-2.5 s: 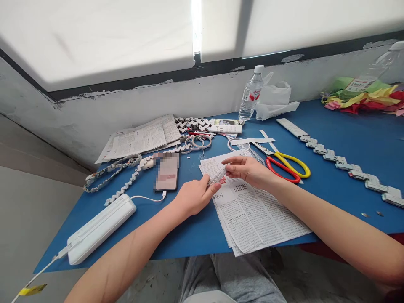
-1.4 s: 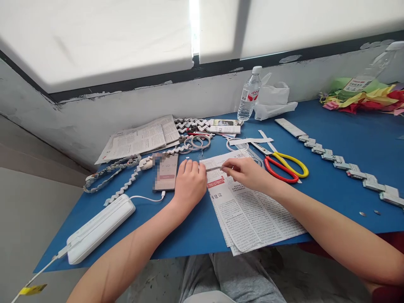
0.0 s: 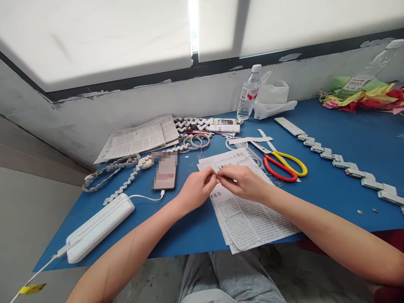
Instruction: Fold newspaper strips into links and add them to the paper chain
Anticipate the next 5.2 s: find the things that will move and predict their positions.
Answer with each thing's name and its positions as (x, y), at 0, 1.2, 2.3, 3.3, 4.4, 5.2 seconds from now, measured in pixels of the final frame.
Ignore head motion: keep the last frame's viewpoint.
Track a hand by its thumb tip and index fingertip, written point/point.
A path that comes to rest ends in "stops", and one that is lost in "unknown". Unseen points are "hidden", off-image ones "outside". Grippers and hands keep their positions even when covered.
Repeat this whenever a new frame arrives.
folded newspaper strip link: (216, 175) (214, 173) (221, 183) (217, 186) (208, 166) (217, 179)
thin folded newspaper strip: hidden (231, 163) hidden (243, 165) stops
left hand: (215, 177)/(214, 186) (218, 175)/(220, 173) (222, 188)/(216, 198) (221, 191)/(221, 199) (215, 171)/(217, 179) (218, 181)/(218, 186)
right hand: (219, 178)/(220, 186) (227, 163)/(221, 161) (231, 185)/(224, 188) (218, 194)/(215, 189) (213, 183)/(214, 183) (221, 178)/(222, 183)

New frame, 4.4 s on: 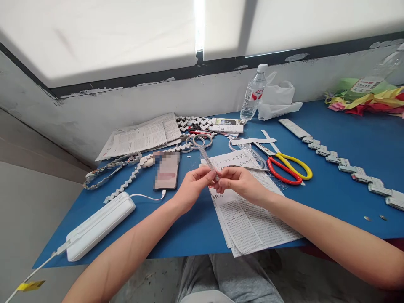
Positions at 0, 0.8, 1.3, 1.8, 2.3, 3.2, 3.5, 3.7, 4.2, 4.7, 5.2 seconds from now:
folded newspaper strip link: (211, 167) (220, 180) (221, 177) (226, 180) (224, 179) (221, 179) (221, 179) (221, 178) (222, 179) (222, 177) (219, 179)
left hand: (219, 172)/(220, 180) (221, 182)/(220, 187) (220, 182)/(221, 181) (220, 188)/(224, 181) (219, 187)/(225, 182) (222, 178)/(223, 181) (223, 182)/(223, 183) (222, 180)/(224, 183) (218, 182)/(221, 181) (223, 184)/(228, 178) (221, 182)/(227, 171)
right hand: (217, 184)/(216, 184) (224, 179)/(225, 184) (229, 179)/(222, 178) (231, 181)/(226, 181) (227, 182)/(227, 184) (223, 180)/(224, 181) (223, 179)/(221, 183) (225, 181)/(219, 177) (223, 181)/(224, 182) (222, 184)/(225, 185) (221, 182)/(219, 178)

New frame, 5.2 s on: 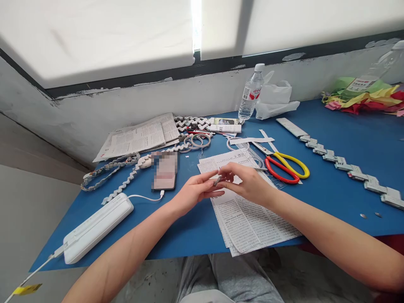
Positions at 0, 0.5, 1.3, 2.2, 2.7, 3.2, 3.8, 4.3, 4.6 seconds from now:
folded newspaper strip link: (217, 179) (219, 181) (218, 186) (217, 180) (214, 178) (212, 182) (221, 175) (225, 164) (225, 163)
narrow zigzag paper chain: (135, 170) (135, 170) (135, 170) (135, 170) (135, 170) (136, 169) (165, 186) (207, 210) (208, 211)
left hand: (219, 183)/(224, 171) (220, 181)/(222, 186) (221, 183)/(223, 192) (219, 177)/(224, 186) (216, 173)/(217, 182) (189, 150)/(188, 147) (202, 140)/(203, 131) (222, 163)/(220, 162) (225, 165)/(225, 164)
right hand: (219, 182)/(217, 178) (220, 183)/(214, 183) (220, 189)/(218, 192) (222, 182)/(214, 184) (220, 180)/(212, 183) (217, 183)/(208, 182) (219, 177)/(215, 176) (226, 167)/(225, 167) (225, 166)/(223, 169)

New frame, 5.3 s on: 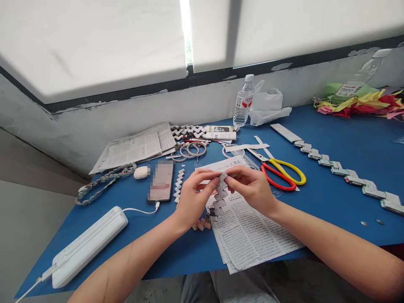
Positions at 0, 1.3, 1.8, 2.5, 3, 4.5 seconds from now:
folded newspaper strip link: (223, 175) (220, 176) (221, 179) (219, 180) (221, 183) (220, 175)
narrow zigzag paper chain: (205, 223) (206, 237) (210, 242) (209, 242) (210, 242) (210, 233)
left hand: (221, 181)/(225, 177) (220, 176)/(218, 182) (222, 180)/(221, 183) (222, 181)/(220, 186) (223, 181)/(219, 187) (223, 181)/(221, 173)
right hand: (225, 179)/(222, 178) (224, 180)/(223, 175) (222, 187)/(226, 181) (220, 188)/(224, 182) (220, 192)/(217, 184) (223, 173)/(224, 175)

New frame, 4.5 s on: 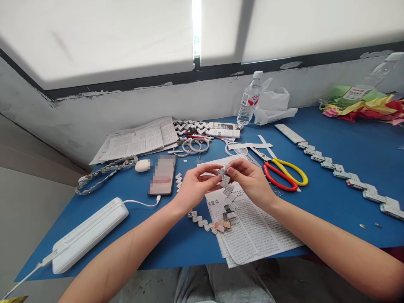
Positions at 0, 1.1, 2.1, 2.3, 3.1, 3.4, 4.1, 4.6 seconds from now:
left hand: (227, 177)/(225, 169) (226, 179)/(225, 169) (222, 179)/(228, 170) (222, 178)/(229, 169) (223, 178)/(226, 170) (224, 178)/(220, 174) (224, 177)/(220, 174) (225, 176)/(220, 180)
right hand: (227, 169)/(227, 171) (228, 172)/(226, 166) (225, 174)/(225, 171) (226, 175)/(225, 172) (226, 173)/(223, 172) (224, 174)/(222, 172) stops

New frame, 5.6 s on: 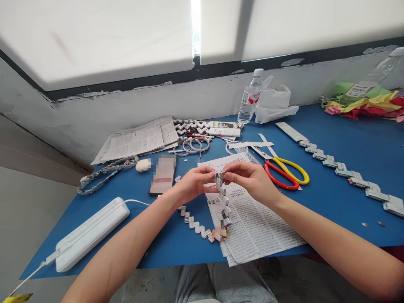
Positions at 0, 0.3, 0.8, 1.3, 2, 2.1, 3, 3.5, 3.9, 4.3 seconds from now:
narrow zigzag paper chain: (211, 236) (210, 236) (209, 238) (209, 236) (208, 240) (207, 241) (200, 242) (197, 244) (199, 240) (191, 224)
left hand: (220, 175)/(216, 177) (220, 175)/(216, 178) (225, 180)/(218, 183) (224, 178)/(216, 167) (225, 183)/(221, 172) (225, 183)/(222, 170) (228, 185)/(222, 176) (231, 190)/(226, 195) (230, 187)/(222, 192) (198, 163)/(199, 166)
right hand: (224, 177)/(223, 176) (223, 178)/(225, 182) (224, 185)/(230, 187) (220, 175)/(221, 175) (223, 178)/(218, 177) (224, 180)/(219, 178) (220, 177)/(221, 179) (219, 180)/(222, 184) (217, 183)/(228, 189) (214, 187)/(215, 175)

